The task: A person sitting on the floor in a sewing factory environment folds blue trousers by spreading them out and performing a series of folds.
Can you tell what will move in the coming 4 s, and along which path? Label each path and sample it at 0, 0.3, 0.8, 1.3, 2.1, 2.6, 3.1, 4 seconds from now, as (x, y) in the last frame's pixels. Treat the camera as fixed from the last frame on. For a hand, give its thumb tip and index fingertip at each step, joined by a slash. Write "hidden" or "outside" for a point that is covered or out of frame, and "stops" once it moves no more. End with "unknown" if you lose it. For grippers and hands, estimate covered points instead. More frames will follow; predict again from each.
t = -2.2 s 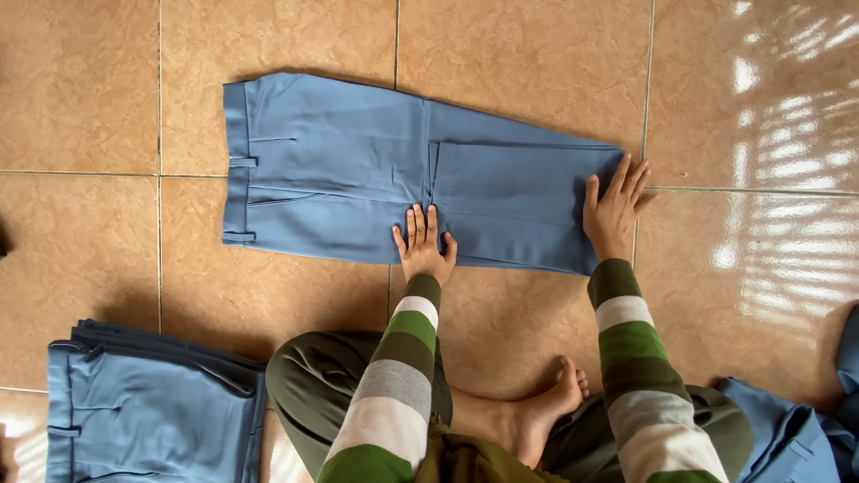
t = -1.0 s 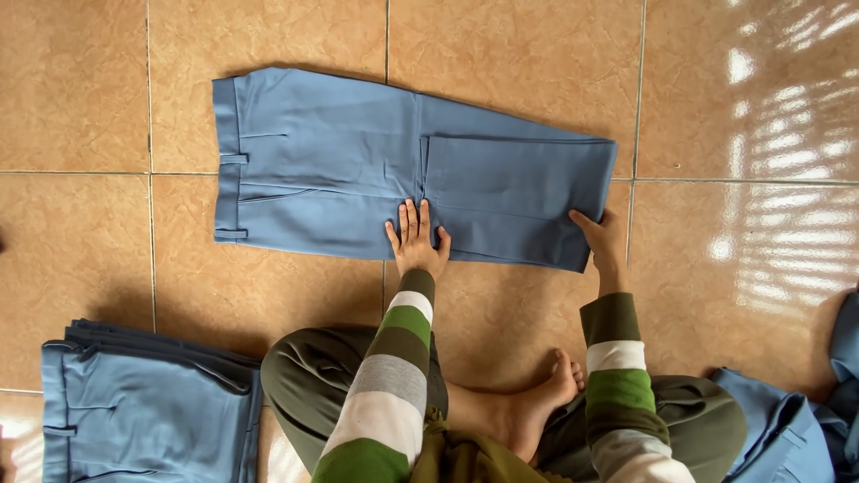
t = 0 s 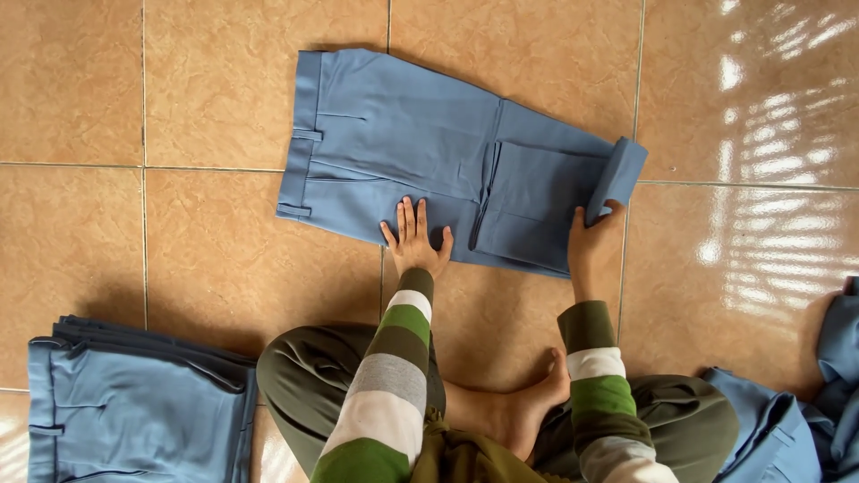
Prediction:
blue trousers: (454, 166) (449, 167) (471, 168) (512, 173) (484, 169) (475, 165) (463, 163) (455, 164)
left hand: (447, 229)/(422, 198) (449, 230)/(422, 198) (438, 227)/(420, 198) (443, 227)/(420, 197) (445, 227)/(420, 194) (440, 226)/(421, 193) (422, 227)/(406, 199) (423, 223)/(401, 203)
right hand: (578, 211)/(606, 204) (541, 204)/(562, 194) (570, 200)/(590, 186) (619, 204)/(638, 190) (489, 182)/(506, 168) (440, 174)/(454, 155) (381, 175)/(392, 150) (503, 216)/(508, 178)

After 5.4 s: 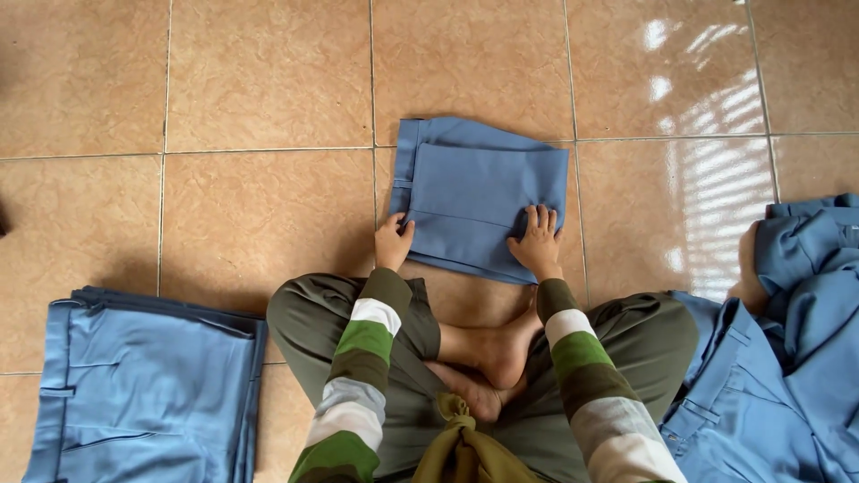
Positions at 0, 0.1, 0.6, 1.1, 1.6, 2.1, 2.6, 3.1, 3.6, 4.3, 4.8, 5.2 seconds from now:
blue trousers: (481, 199) (479, 200) (471, 205) (475, 201) (461, 204) (454, 203) (600, 183) (495, 202) (473, 207) stops
left hand: (412, 221)/(403, 217) (409, 224)/(401, 219) (408, 228)/(385, 202) (438, 247)/(425, 219) (398, 242)/(402, 216) (428, 245)/(410, 217) (418, 223)/(404, 210) (414, 225)/(400, 211) (441, 248)/(428, 217) (449, 225)/(428, 193) (468, 226)/(451, 198) (469, 227)/(450, 199)
right hand: (513, 242)/(527, 211) (513, 244)/(528, 211) (478, 248)/(497, 216) (472, 234)/(500, 210) (462, 242)/(466, 238) (495, 223)/(518, 213) (632, 177)/(627, 160) (434, 236)/(443, 205) (462, 213)/(480, 188) (497, 206)/(520, 188) (475, 220)/(493, 192) (474, 222)/(511, 198)

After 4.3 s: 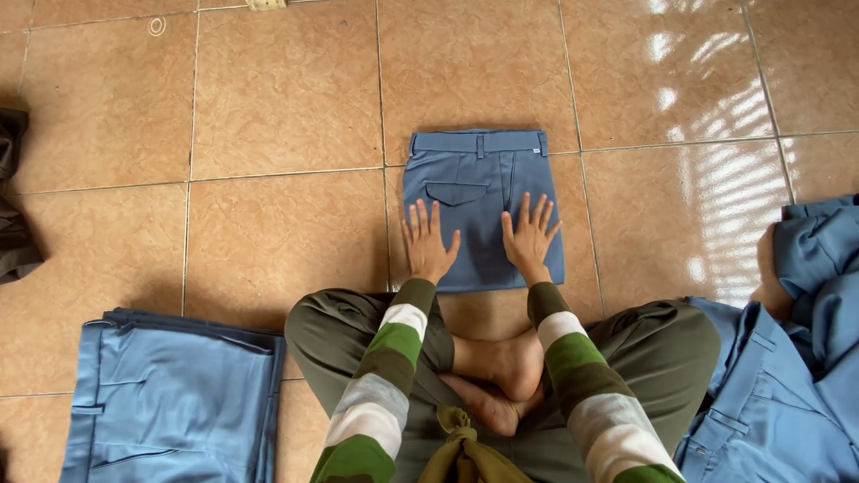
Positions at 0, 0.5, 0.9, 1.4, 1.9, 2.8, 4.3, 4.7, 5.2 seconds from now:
blue trousers: (482, 209) (482, 209) (482, 209) (482, 209) (482, 209) (486, 222) (97, 420) (149, 432) (140, 452)
left hand: (457, 232)/(435, 202) (477, 235)/(459, 207) (477, 235)/(458, 209) (476, 238)/(457, 211) (464, 238)/(439, 209) (444, 211)/(421, 209) (78, 476)/outside (162, 477)/outside (141, 475)/outside
right hand: (504, 212)/(527, 194) (483, 227)/(501, 199) (482, 228)/(519, 205) (481, 231)/(518, 207) (527, 228)/(546, 209) (524, 207)/(537, 212) (140, 363)/(151, 338) (198, 378)/(204, 341) (177, 401)/(159, 364)

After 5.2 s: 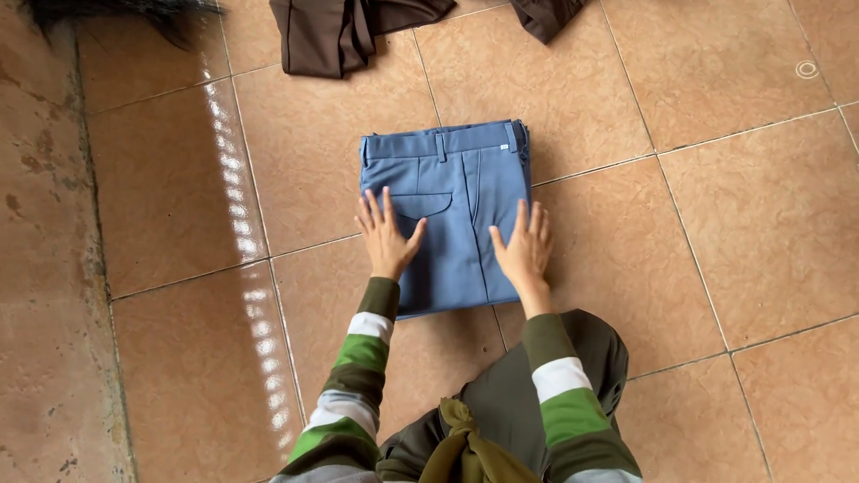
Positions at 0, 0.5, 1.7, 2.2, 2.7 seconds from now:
left hand: (427, 221)/(385, 187) (431, 227)/(406, 195) (426, 229)/(398, 198) (439, 224)/(407, 197) (638, 265)/(625, 218)
right hand: (493, 230)/(522, 202) (469, 231)/(493, 202) (487, 223)/(512, 195) (535, 245)/(567, 220) (649, 297)/(701, 285)

